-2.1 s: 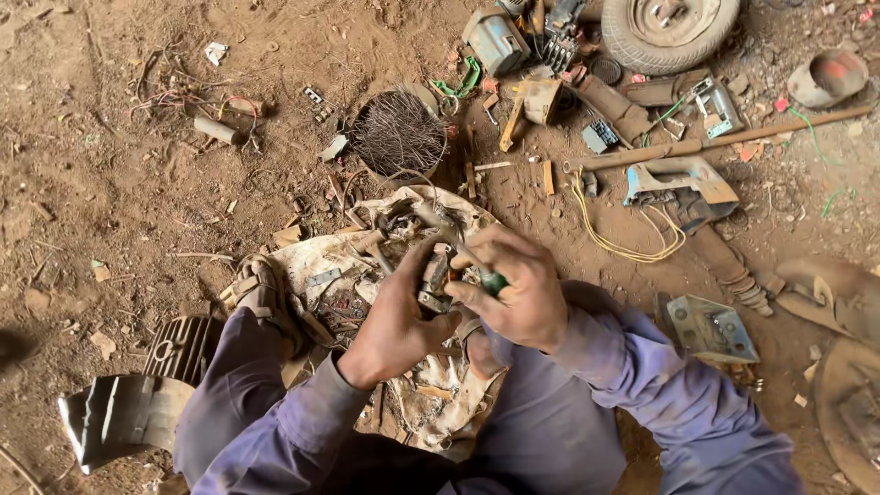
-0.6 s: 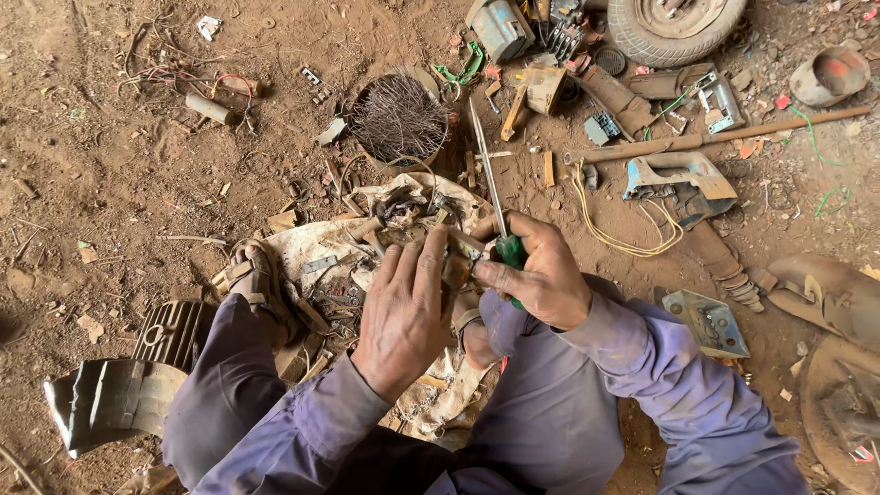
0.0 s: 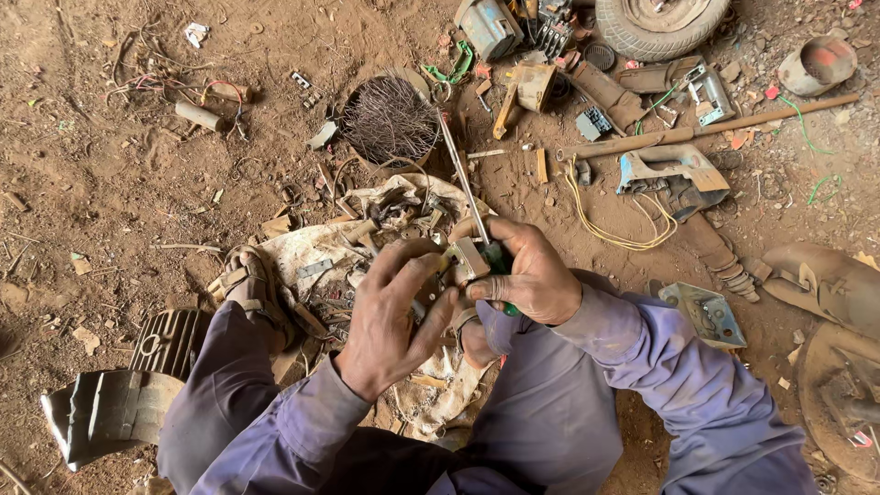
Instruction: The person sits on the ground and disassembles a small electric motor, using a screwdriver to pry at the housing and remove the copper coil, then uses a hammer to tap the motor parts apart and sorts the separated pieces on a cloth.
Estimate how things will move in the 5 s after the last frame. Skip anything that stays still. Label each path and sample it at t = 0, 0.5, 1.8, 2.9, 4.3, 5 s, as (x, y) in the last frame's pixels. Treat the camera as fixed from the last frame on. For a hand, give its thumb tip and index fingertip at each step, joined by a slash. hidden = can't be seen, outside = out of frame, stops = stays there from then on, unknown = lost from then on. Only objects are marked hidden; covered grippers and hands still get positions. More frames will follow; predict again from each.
green-handled screwdriver: (480, 223) (478, 221) (480, 255) (472, 245) (464, 248) (464, 244)
small motor with copper coil: (454, 268) (452, 264) (371, 227) (368, 231) (364, 229) (363, 225)
left hand: (452, 296)/(443, 259) (445, 298)/(446, 276) (385, 260)/(336, 201) (378, 259)/(335, 194) (370, 250)/(344, 217) (367, 246)/(340, 204)
right hand: (466, 289)/(454, 237) (459, 287)/(455, 242) (505, 273)/(498, 249) (496, 260)/(477, 246) stops

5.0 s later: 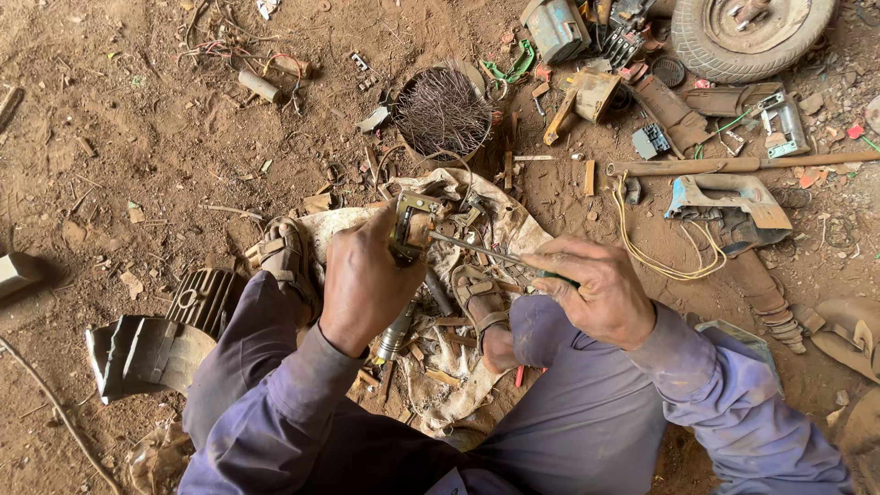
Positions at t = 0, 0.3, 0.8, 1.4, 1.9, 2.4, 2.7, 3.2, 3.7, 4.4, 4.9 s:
green-handled screwdriver: (512, 260) (511, 255) (497, 241) (508, 239) (501, 235) (493, 234) (526, 219) (477, 238) (517, 223) (544, 194) (531, 192)
small motor with copper coil: (414, 227) (411, 225) (420, 214) (402, 206) (412, 204) (422, 205) (438, 209) (462, 225) (466, 228) (479, 233) (454, 222)
left hand: (414, 248)/(394, 203) (414, 245)/(394, 221) (435, 262)/(428, 214) (406, 238)/(365, 173) (417, 238)/(377, 171) (434, 243)/(422, 192) (442, 244)/(423, 190) (459, 254)/(437, 199) (462, 261)/(438, 200) (465, 262)/(453, 212) (459, 253)/(439, 239)
right hand: (536, 282)/(525, 258) (532, 271)/(519, 251) (510, 256)/(500, 245) (534, 253)/(524, 230) (525, 254)/(514, 228) (502, 246)/(497, 245) (508, 224)/(520, 232) (478, 237)/(473, 226) (484, 214)/(497, 217) (503, 226)/(516, 224) (503, 216)/(509, 210)

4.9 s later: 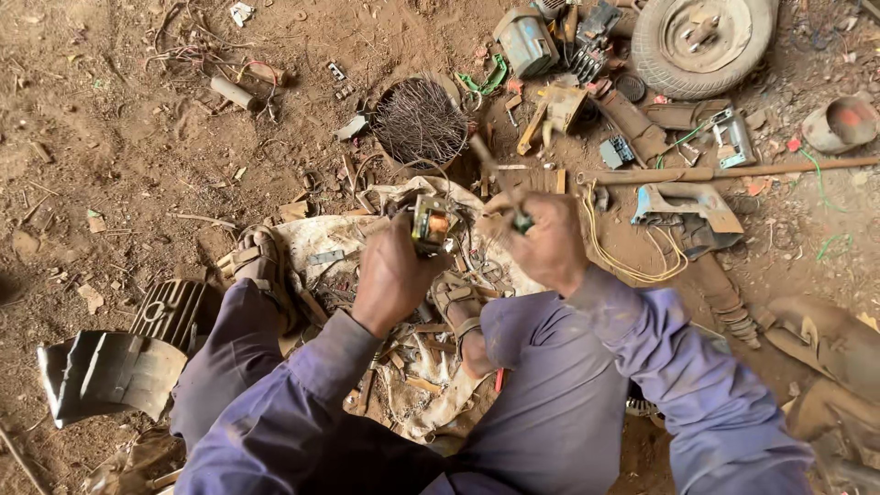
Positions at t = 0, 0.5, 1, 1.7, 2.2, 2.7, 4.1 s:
green-handled screwdriver: (507, 194) (451, 233) (463, 249) (519, 194) (480, 202) (480, 200) (490, 199)
small motor with copper coil: (435, 224) (443, 217) (442, 221) (428, 212) (438, 241) (443, 257) (448, 259)
left hand: (439, 253)/(420, 240) (448, 252)/(429, 232) (446, 261)/(436, 235) (422, 254)/(425, 204) (419, 273)/(450, 242) (417, 278)/(429, 257) (447, 275)/(433, 238)
right hand: (482, 217)/(487, 211) (457, 238)/(458, 231) (472, 244)/(468, 235) (506, 224)/(510, 216) (465, 239)/(449, 206) (466, 261)/(452, 222) (466, 271)/(456, 228)

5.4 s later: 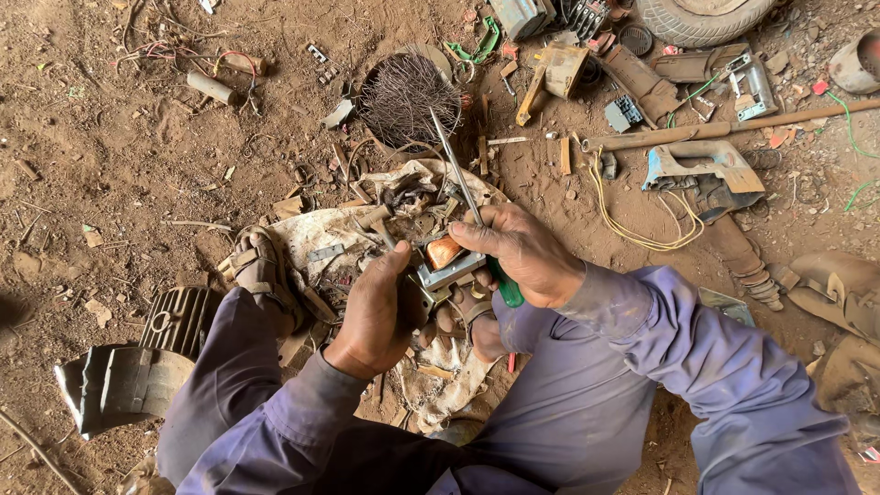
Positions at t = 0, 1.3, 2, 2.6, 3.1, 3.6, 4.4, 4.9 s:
green-handled screwdriver: (474, 210) (466, 217) (457, 214) (464, 218) (460, 226) (481, 207) (493, 205) (493, 206)
small motor with copper coil: (445, 261) (437, 269) (429, 263) (439, 277) (444, 284) (438, 274) (448, 285) (448, 283)
left hand: (401, 243)/(439, 260) (444, 283)/(440, 266) (442, 288)/(437, 252) (452, 304)/(449, 276) (457, 312)/(444, 281) (452, 303)/(421, 261) (437, 306)/(426, 262) (432, 310)/(426, 259)
right hand: (459, 227)/(456, 245) (458, 284)/(452, 246) (461, 271)/(450, 240) (466, 260)/(461, 250) (457, 269)/(465, 268) (461, 274)/(455, 237) (468, 309)/(463, 253) (468, 304)/(461, 256)

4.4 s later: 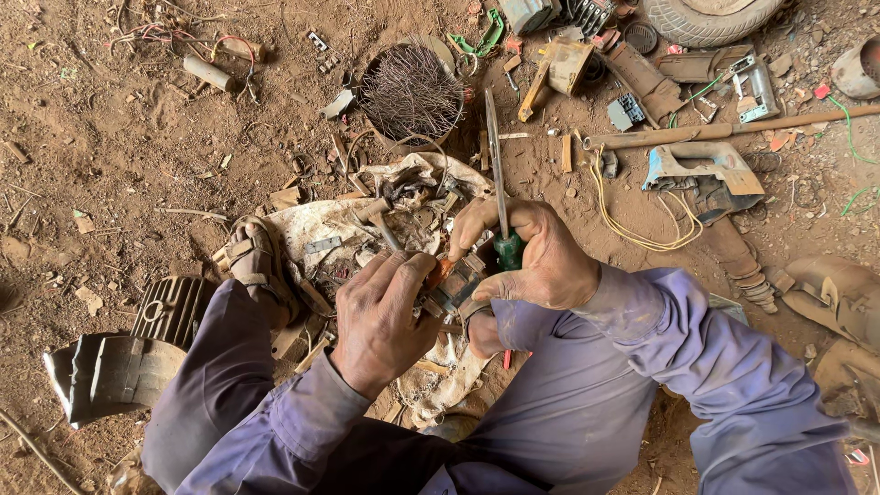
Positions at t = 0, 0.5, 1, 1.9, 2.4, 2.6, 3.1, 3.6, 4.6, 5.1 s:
green-handled screwdriver: (500, 203) (500, 205) (484, 210) (472, 210) (469, 211) (469, 211) (473, 208) (487, 196) (480, 217) (483, 207)
small motor with copper coil: (452, 282) (452, 280) (453, 284) (448, 277) (448, 276) (448, 277) (450, 273) (456, 266) (468, 277) (470, 274)
left hand: (440, 302)/(431, 259) (434, 306)/(431, 255) (432, 305)/(435, 256) (430, 307)/(427, 247) (437, 303)/(427, 247) (441, 304)/(427, 247) (433, 300)/(428, 241) (440, 316)/(438, 250) (464, 302)/(446, 283) (461, 296)/(449, 284)
right hand: (473, 306)/(469, 251) (473, 302)/(467, 253) (468, 282)/(464, 254) (463, 272)/(451, 251) (462, 263)/(447, 251) (461, 259)/(445, 250) (469, 271)/(450, 246) (473, 275)/(465, 236) (469, 286)/(462, 252) (474, 280)/(475, 251)

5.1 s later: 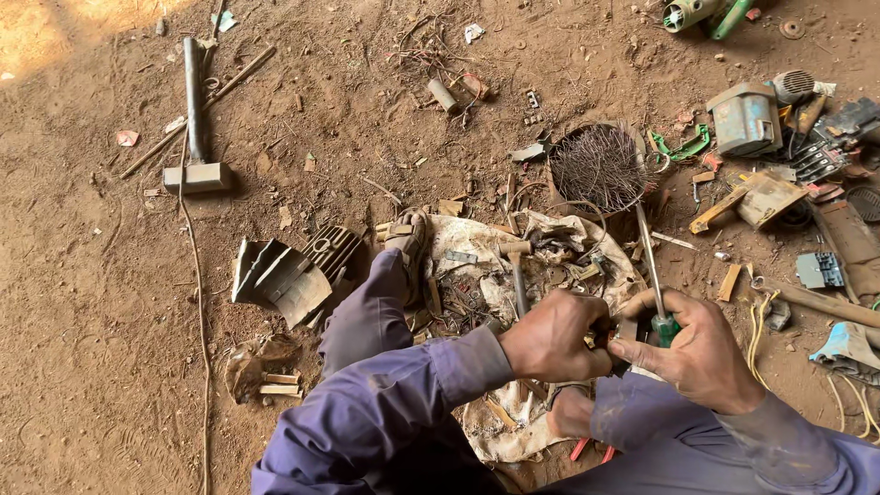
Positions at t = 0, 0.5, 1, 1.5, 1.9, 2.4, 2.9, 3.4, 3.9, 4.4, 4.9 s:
green-handled screwdriver: (656, 289) (650, 289) (649, 291) (667, 286) (647, 287) (638, 332) (629, 322) (619, 311) (606, 315) (605, 299) (615, 300)
small motor with copper coil: (616, 341) (593, 342) (606, 347) (612, 333) (588, 297) (560, 273) (554, 271) (547, 274) (541, 258) (540, 244) (555, 255)
left hand: (602, 355)/(591, 340) (588, 356)/(595, 344) (593, 358)/(590, 340) (606, 361)/(600, 314) (599, 348)/(581, 298) (577, 318)/(545, 265) (566, 310)/(533, 271) (544, 304)/(520, 272) (546, 290)/(512, 270) (558, 290)/(526, 253) (561, 297)/(529, 272)
right hand: (618, 348)/(626, 323) (614, 347)/(624, 328) (609, 348)/(617, 326) (627, 330)/(628, 311) (658, 321)/(654, 286) (659, 357)/(641, 319) (666, 358)/(638, 316) (679, 345)/(630, 306) (621, 329)/(604, 305) (617, 313)/(603, 290) (627, 306)/(618, 295)

